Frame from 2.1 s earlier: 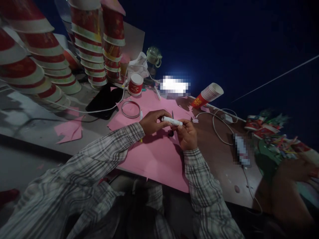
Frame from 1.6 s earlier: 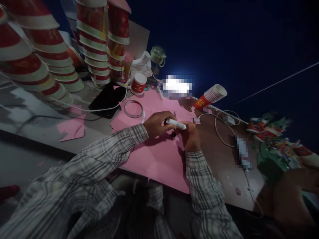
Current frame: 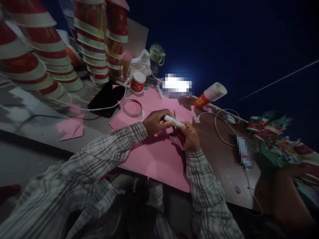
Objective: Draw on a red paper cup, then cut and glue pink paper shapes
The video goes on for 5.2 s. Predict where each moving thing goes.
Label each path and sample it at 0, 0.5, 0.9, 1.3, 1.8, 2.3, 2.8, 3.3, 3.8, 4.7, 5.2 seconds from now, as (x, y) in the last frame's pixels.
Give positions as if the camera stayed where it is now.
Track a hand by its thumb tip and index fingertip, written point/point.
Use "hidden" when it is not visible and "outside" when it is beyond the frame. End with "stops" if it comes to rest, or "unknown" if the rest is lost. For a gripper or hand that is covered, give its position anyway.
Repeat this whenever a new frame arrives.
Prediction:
white glue pen: (175, 122) (184, 121) (182, 124) (177, 127) (169, 131) (166, 133) (165, 137) (166, 133) (168, 131) (165, 138) (166, 136)
left hand: (175, 124)/(173, 121) (170, 129)/(174, 117) (161, 127)/(163, 127) (162, 126)/(162, 127) (157, 129)/(161, 129) stops
right hand: (182, 124)/(177, 127) (190, 122)/(186, 123) (185, 121)/(184, 123) (177, 125)/(177, 125) (169, 130)/(170, 131) (163, 133)/(166, 133) (161, 135)/(164, 135) (162, 134)/(164, 133) stops

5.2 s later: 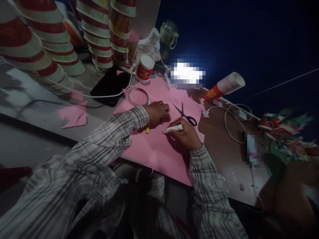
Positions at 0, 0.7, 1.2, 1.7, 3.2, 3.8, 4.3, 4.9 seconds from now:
white glue pen: (173, 129) (177, 127) (175, 126) (173, 125) (176, 127) (177, 124) stops

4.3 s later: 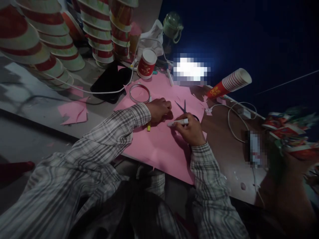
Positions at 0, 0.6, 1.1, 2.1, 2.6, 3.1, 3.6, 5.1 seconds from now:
white glue pen: (178, 123) (179, 124) (178, 123) (178, 121) (175, 121) (204, 110) (189, 112) (189, 112)
left hand: (164, 119)/(171, 118) (164, 120)/(171, 119) (164, 120)/(170, 119) (165, 120)/(170, 120) (164, 120)/(171, 119) (164, 120)/(169, 113) (163, 120)/(167, 112) (169, 111)/(169, 110)
right hand: (174, 124)/(178, 122) (173, 124)/(177, 122) (172, 123)/(177, 122) (172, 123)/(177, 122) (172, 124)/(176, 122) (209, 110)/(207, 109) (189, 114)/(188, 109) (198, 111)/(197, 109)

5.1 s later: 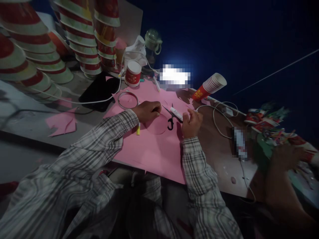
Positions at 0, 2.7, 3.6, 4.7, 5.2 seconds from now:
pink paper circle: (157, 124) (169, 111) (173, 116) (173, 116) (168, 108)
right hand: (184, 113)/(184, 111) (170, 119)/(171, 120) (172, 118)/(170, 124) (170, 118)/(170, 121) (185, 116)/(178, 110)

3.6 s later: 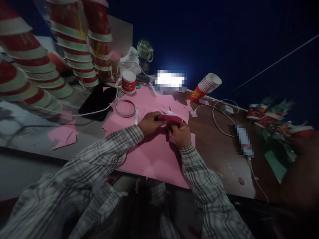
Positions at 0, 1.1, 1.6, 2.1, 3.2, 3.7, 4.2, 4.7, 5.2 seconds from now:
pink paper circle: (170, 119) (170, 119) (164, 112) (169, 120) (167, 114) (168, 116) (165, 117) (165, 119) (161, 121)
left hand: (167, 122)/(163, 122) (166, 122)/(164, 121) (169, 118)/(161, 122) (170, 128)/(169, 128) (164, 116)/(160, 119) (161, 113)/(157, 117) (157, 113)/(153, 116) (159, 113)/(156, 115) (155, 114)/(153, 116)
right hand: (169, 121)/(167, 128) (167, 122)/(168, 124) (181, 119)/(174, 113) (181, 123)/(170, 112) (175, 121)/(175, 109) (169, 121)/(173, 115) (175, 119)/(175, 115) (168, 122)/(171, 117) (169, 125)/(171, 123)

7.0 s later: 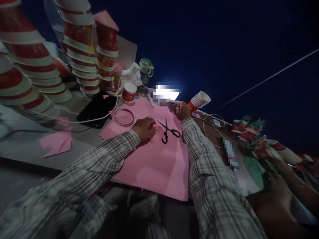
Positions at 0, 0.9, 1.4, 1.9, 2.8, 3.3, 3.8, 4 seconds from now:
white glue pen: (174, 103) (184, 109) (167, 135) (163, 140) (159, 143) (162, 143) (161, 144) (156, 143)
left hand: (156, 128)/(155, 125) (157, 129)/(156, 126) (149, 144)/(162, 124) (147, 144)/(160, 125) (147, 143)/(162, 129) stops
right hand: (177, 108)/(176, 104) (189, 116)/(187, 111) (177, 130)/(172, 130) (166, 139)/(164, 136) (157, 141)/(156, 140) (158, 142)/(157, 141) (157, 143)/(156, 142) (154, 142)/(152, 139)

